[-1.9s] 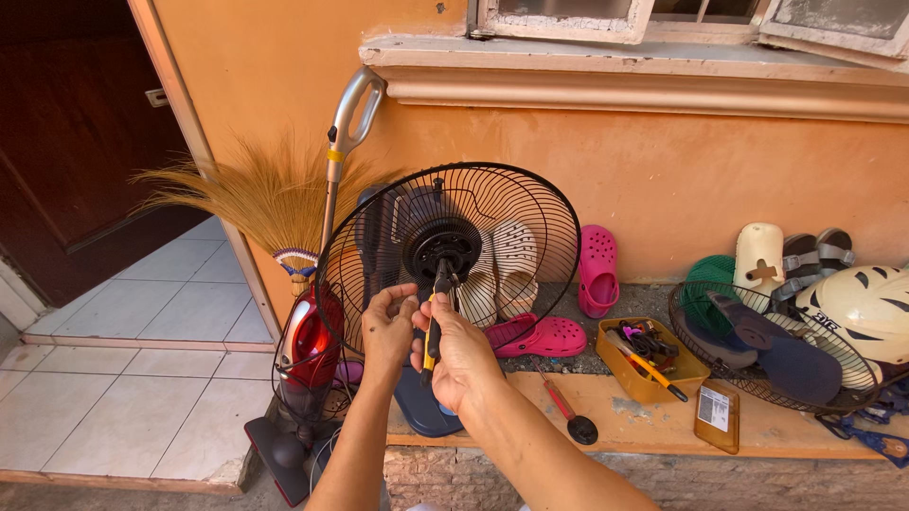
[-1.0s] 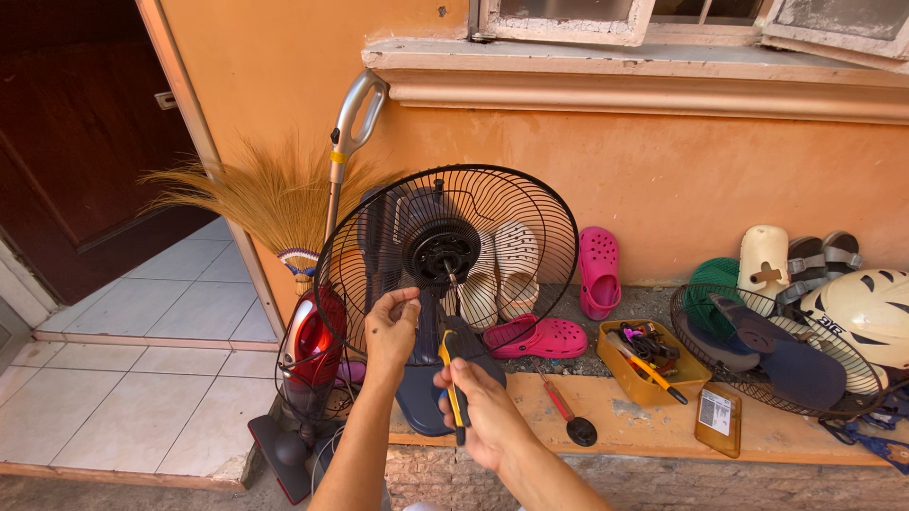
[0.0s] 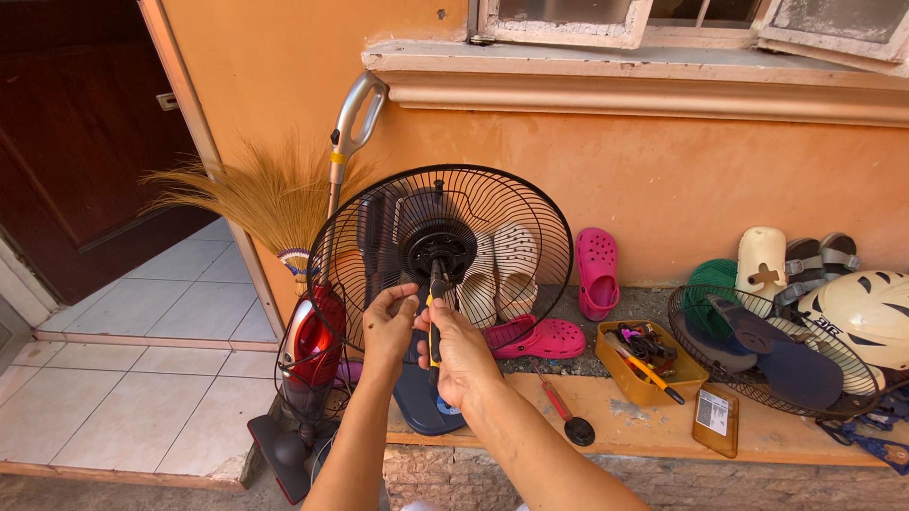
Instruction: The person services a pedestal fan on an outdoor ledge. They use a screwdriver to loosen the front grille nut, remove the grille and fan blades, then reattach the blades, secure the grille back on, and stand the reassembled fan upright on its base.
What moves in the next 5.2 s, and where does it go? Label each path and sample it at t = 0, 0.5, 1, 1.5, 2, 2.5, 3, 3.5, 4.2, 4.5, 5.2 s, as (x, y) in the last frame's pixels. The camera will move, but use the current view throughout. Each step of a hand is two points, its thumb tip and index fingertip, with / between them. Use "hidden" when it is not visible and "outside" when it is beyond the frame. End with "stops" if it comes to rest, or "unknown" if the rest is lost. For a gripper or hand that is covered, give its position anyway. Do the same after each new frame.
yellow and black pliers: (435, 321) (443, 326) (498, 398) (627, 412) (615, 400) (618, 409) stops
orange-handled paintbrush: (643, 368) (643, 368) (643, 368) (643, 368) (643, 368) (643, 368) (643, 368) (643, 368) (643, 368) (623, 362) (630, 357)
black corded tool bundle: (643, 343) (643, 343) (643, 343) (643, 343) (643, 343) (643, 343) (643, 343) (643, 343) (643, 343) (643, 343) (613, 323)
left hand: (413, 297)/(415, 288) (415, 300)/(417, 292) (413, 317)/(414, 308) (465, 370)/(465, 366) (438, 289)/(423, 304) (418, 294)/(418, 318) (420, 302)/(444, 318) (415, 298)/(434, 315) (528, 430)/(527, 427) (583, 378)/(577, 368) (603, 323)/(594, 320)
right hand: (438, 302)/(425, 317) (447, 321)/(435, 334) (504, 415)/(499, 422) (621, 432)/(630, 422) (593, 420)/(604, 407) (469, 331)/(471, 321) (479, 285)/(480, 276) (574, 389)/(576, 380) (642, 433)/(673, 411) (599, 400)/(615, 381) (638, 384)/(632, 374)

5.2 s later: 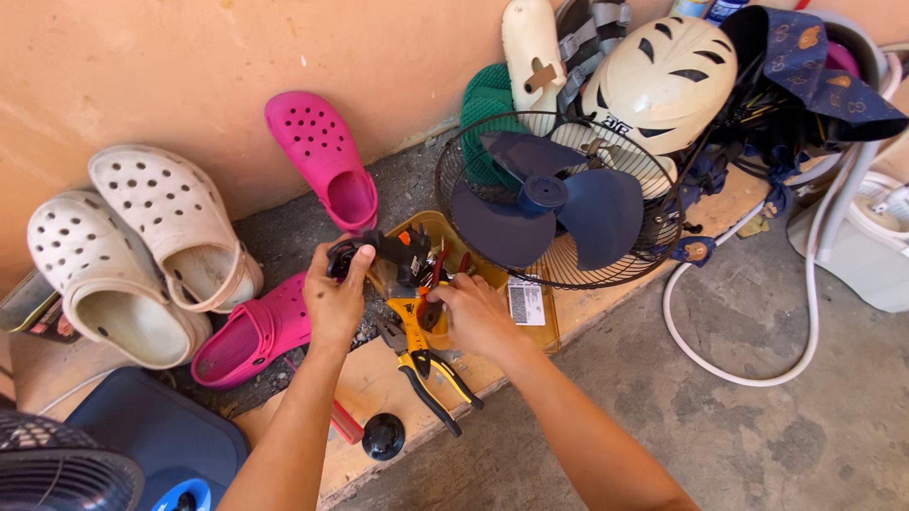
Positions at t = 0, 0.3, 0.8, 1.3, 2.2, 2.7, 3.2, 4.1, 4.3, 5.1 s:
black corded tool bundle: (372, 255) (315, 334) (337, 361) (337, 367) outside stops
metal screwdriver shaft: hidden hidden hidden hidden (314, 323) outside outside outside outside outside
left hand: (367, 249)/(356, 244) (310, 320)/(301, 309) (350, 339)/(328, 328) (323, 369)/(304, 354) outside outside outside outside outside outside
right hand: (441, 305)/(431, 292) (426, 304)/(431, 282) (438, 255)/(448, 243) (417, 226)/(428, 220) (320, 237)/(274, 263) outside outside outside outside outside

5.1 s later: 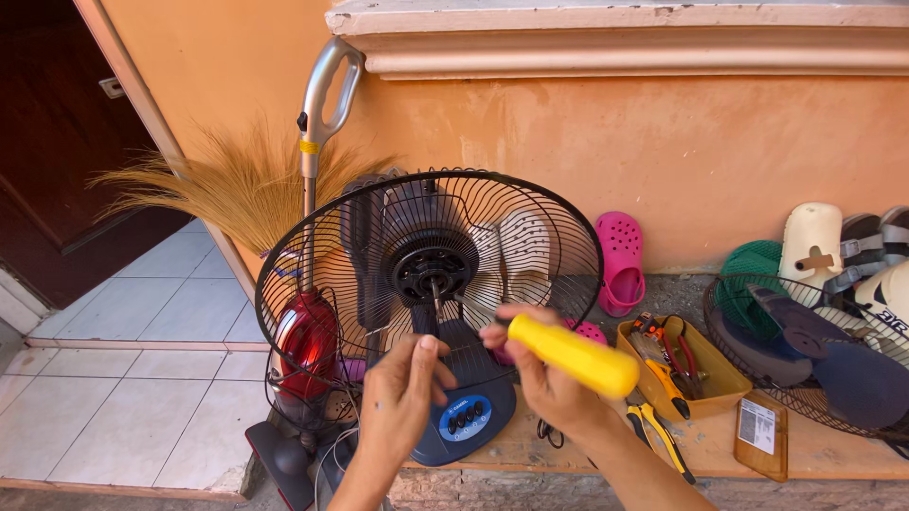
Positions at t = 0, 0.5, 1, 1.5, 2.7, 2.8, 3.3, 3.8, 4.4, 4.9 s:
yellow screwdriver handle: (571, 355) (551, 318) (519, 359) (557, 302) (614, 342) (607, 373) (612, 425) (619, 452) (646, 445) (563, 390)
metal screwdriver shaft: (490, 318) (463, 286) (456, 295) (461, 284) (495, 291) (523, 321) (504, 355) (502, 393) (526, 387) (493, 313)
thin metal wire: (381, 331) (376, 329) (373, 329) (373, 330) (362, 333) (355, 335) hidden hidden hidden (364, 328)
left hand: (432, 340)/(445, 351) (429, 330)/(423, 318) (435, 338)/(431, 326) (443, 352)/(440, 341) (420, 340)/(419, 327) (416, 322)/(412, 307) (431, 297)/(435, 273) (427, 295)/(431, 275) (435, 325)/(427, 322) (451, 311)/(439, 324)
right hand: (505, 342)/(501, 309) (493, 311)/(490, 287) (469, 331)/(480, 306) (500, 296)/(496, 284) (540, 326)/(532, 296) (547, 352)/(543, 319) (552, 403)/(542, 377) (558, 438)/(548, 410) (588, 428)/(572, 399) (518, 362)/(528, 336)

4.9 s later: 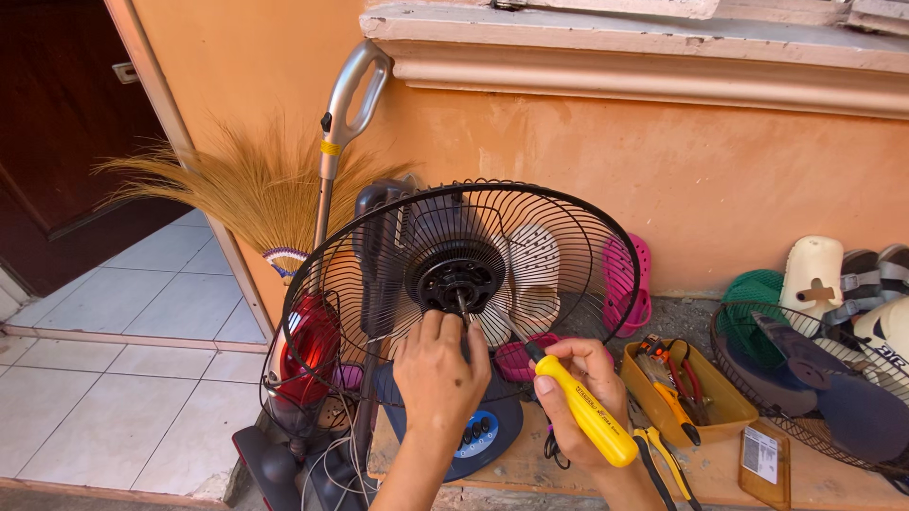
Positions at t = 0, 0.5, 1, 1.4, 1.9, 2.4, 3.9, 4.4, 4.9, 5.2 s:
yellow screwdriver handle: (584, 410) (583, 395) (555, 387) (532, 405) (543, 438) (532, 394) (544, 297) (536, 310) (564, 389) (579, 371)
metal screwdriver shaft: (513, 328) (494, 319) (483, 312) (477, 321) (476, 336) (478, 318) (474, 297) (471, 300) (489, 315) (493, 309)
left hand: (472, 323)/(458, 336) (459, 325)/(479, 352) (459, 323)/(479, 351) (462, 323)/(477, 352) (455, 323)/(466, 352) (457, 322)/(462, 344) (473, 326)/(484, 322) (461, 330)/(456, 318) (453, 329)/(446, 318) (444, 321)/(435, 308)
right hand: (538, 379)/(548, 353) (536, 367)/(545, 343) (511, 357)/(524, 331) (494, 381)/(515, 347) (497, 411)/(517, 377) (495, 369)/(512, 340) (491, 300)/(509, 290) (488, 307)/(504, 297) (520, 362)/(535, 341) (533, 346)/(541, 328)

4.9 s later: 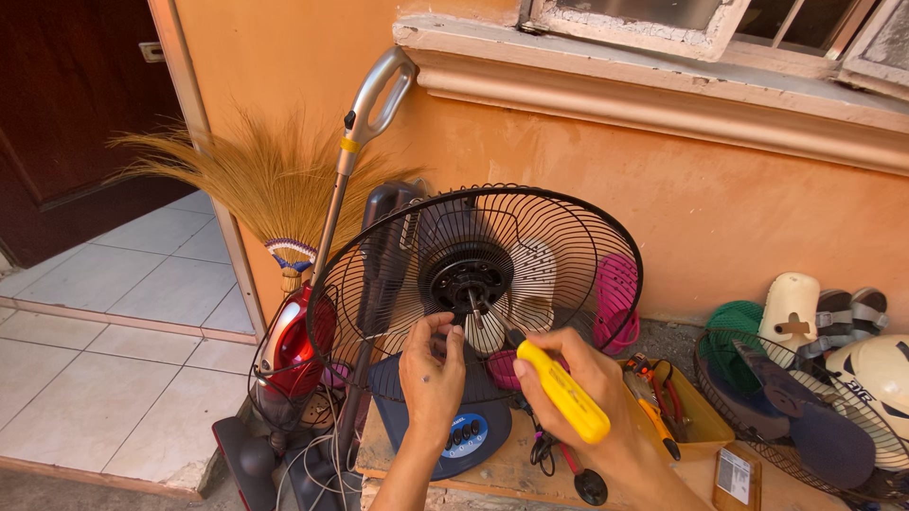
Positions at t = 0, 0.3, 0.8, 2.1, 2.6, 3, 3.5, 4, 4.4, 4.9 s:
yellow screwdriver handle: (562, 390) (576, 375) (545, 389) (567, 415) (606, 444) (613, 448) (581, 365) (565, 361) (580, 370) (563, 360)
metal screwdriver shaft: (496, 315) (499, 310) (487, 315) (492, 340) (512, 360) (523, 363) (496, 306) (484, 306) (497, 310) (490, 302)
left hand: (456, 329)/(450, 317) (448, 319)/(441, 307) (447, 318)/(440, 306) (453, 307)/(454, 291) (457, 300)/(457, 292) (452, 318)/(448, 308) (452, 316)/(452, 300) (469, 330)/(465, 301) (461, 321)/(454, 306) (469, 319)/(462, 291)
right hand: (522, 362)/(537, 343) (534, 348)/(543, 332) (510, 365)/(522, 343) (534, 401)/(537, 369) (572, 428)/(571, 393) (584, 432)/(580, 397) (540, 345)/(543, 327) (525, 350)/(528, 327) (540, 349)/(543, 330) (523, 338)/(533, 317)

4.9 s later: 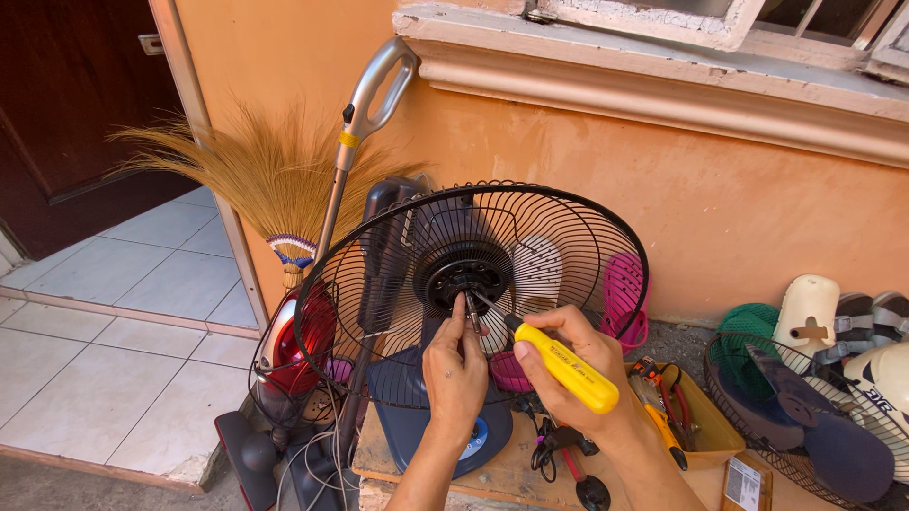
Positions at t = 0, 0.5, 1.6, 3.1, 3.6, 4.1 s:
yellow screwdriver handle: (565, 368) (568, 349) (579, 320) (572, 331) (576, 386) (579, 325)
metal screwdriver shaft: (490, 305) (488, 302) (492, 292) (483, 299) (481, 342) (494, 296)
left hand: (468, 321)/(462, 291) (467, 318)/(464, 289) (471, 332)/(463, 299) (479, 330)/(464, 295) (460, 368)/(447, 329) (468, 324)/(459, 291)
right hand: (523, 343)/(534, 321) (520, 330)/(527, 314) (528, 305)/(539, 298) (523, 314)/(527, 309) (518, 363)/(525, 350) (531, 307)/(538, 302)

